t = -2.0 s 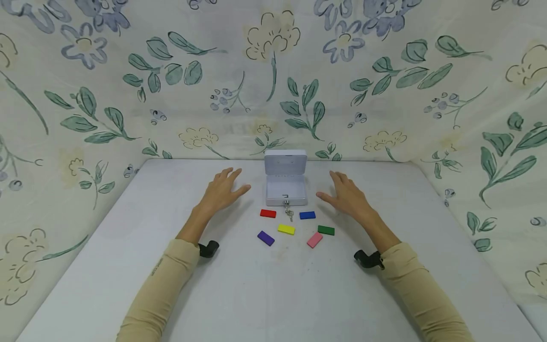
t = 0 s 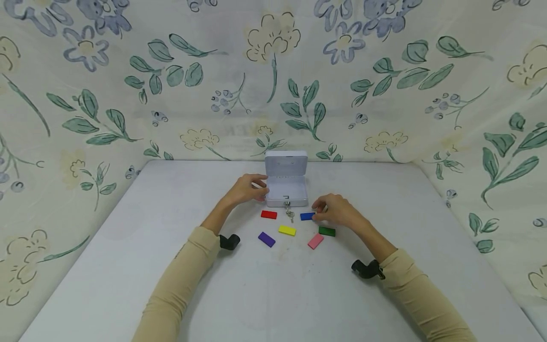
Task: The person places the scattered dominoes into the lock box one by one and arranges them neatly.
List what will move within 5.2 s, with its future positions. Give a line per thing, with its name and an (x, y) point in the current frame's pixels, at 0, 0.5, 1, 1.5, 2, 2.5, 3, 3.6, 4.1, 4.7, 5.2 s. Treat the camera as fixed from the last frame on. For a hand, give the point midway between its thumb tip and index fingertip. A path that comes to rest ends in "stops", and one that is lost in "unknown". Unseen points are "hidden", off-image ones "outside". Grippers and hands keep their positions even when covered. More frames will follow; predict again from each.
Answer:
blue domino: (308, 217) (308, 216) (307, 215) (308, 215) (307, 214) (308, 214) (309, 212) (311, 196) (304, 190) (295, 185) (287, 184)
right hand: (308, 214) (309, 213) (308, 211) (305, 214) (303, 215) (304, 215) (306, 213) (307, 197) (299, 191) (290, 186) (283, 184)

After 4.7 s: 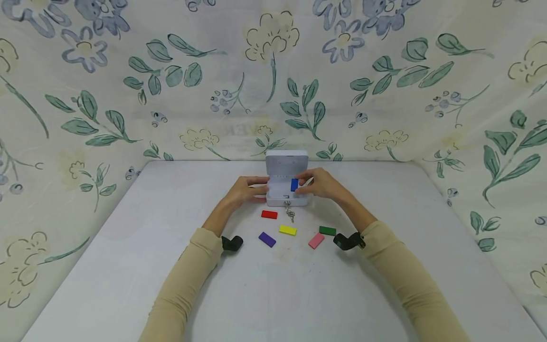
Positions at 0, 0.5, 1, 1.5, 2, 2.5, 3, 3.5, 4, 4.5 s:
blue domino: (295, 184) (287, 184) (281, 183) (276, 185) (274, 188) (272, 189) stops
right hand: (290, 185) (282, 184) (277, 184) (271, 184) (269, 187) (268, 188) (267, 190) (266, 191) (268, 188) (273, 185)

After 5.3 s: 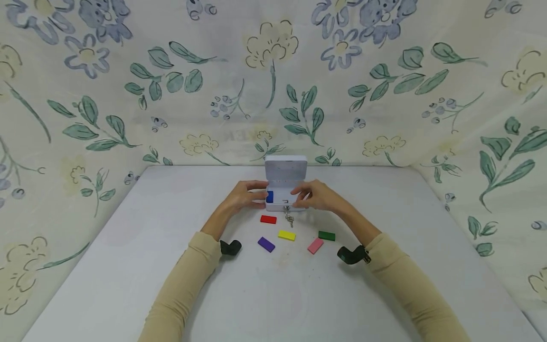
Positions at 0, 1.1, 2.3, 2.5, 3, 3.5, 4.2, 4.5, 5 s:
yellow domino: (287, 235) (287, 235) (284, 238) (284, 237) (285, 238) (284, 236) (286, 222) (285, 217) (282, 202)
right hand: (287, 200) (290, 220) (280, 236) (279, 237) (280, 238) (280, 237) (281, 224) (280, 218) (278, 203)

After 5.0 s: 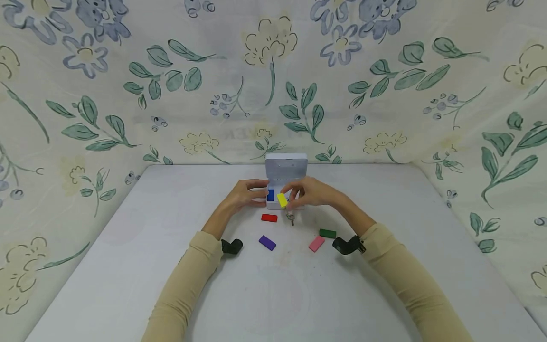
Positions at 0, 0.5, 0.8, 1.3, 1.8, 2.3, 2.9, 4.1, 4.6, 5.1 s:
yellow domino: (283, 200) (282, 189) (282, 187) (279, 188) (278, 189) (277, 192) stops
right hand: (279, 201) (279, 190) (278, 188) (275, 189) stops

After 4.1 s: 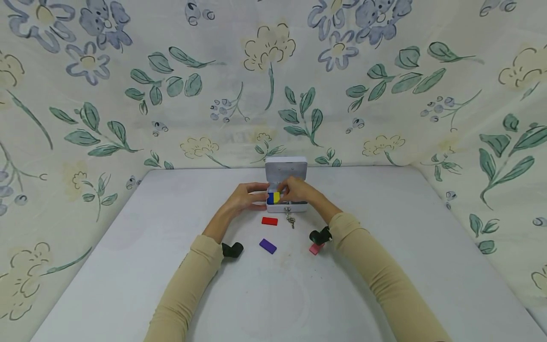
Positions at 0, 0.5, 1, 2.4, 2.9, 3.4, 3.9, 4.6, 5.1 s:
right hand: (273, 197) (273, 198) (274, 195) (295, 200) (307, 216) (315, 231) (315, 230) (322, 232) (323, 233)

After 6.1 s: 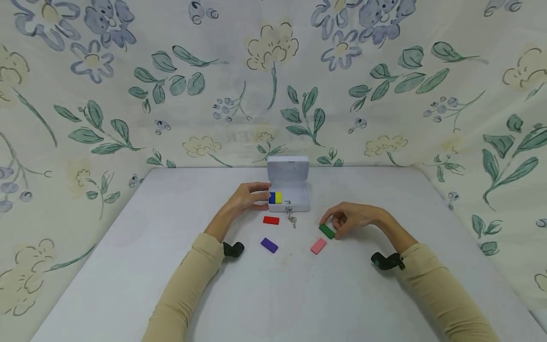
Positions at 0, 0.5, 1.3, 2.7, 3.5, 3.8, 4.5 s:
green domino: (327, 231) (324, 217) (312, 198) (300, 190) (293, 187) (291, 187) (286, 188)
right hand: (323, 232) (320, 217) (308, 199) (296, 192) (289, 189) (287, 189) (282, 189)

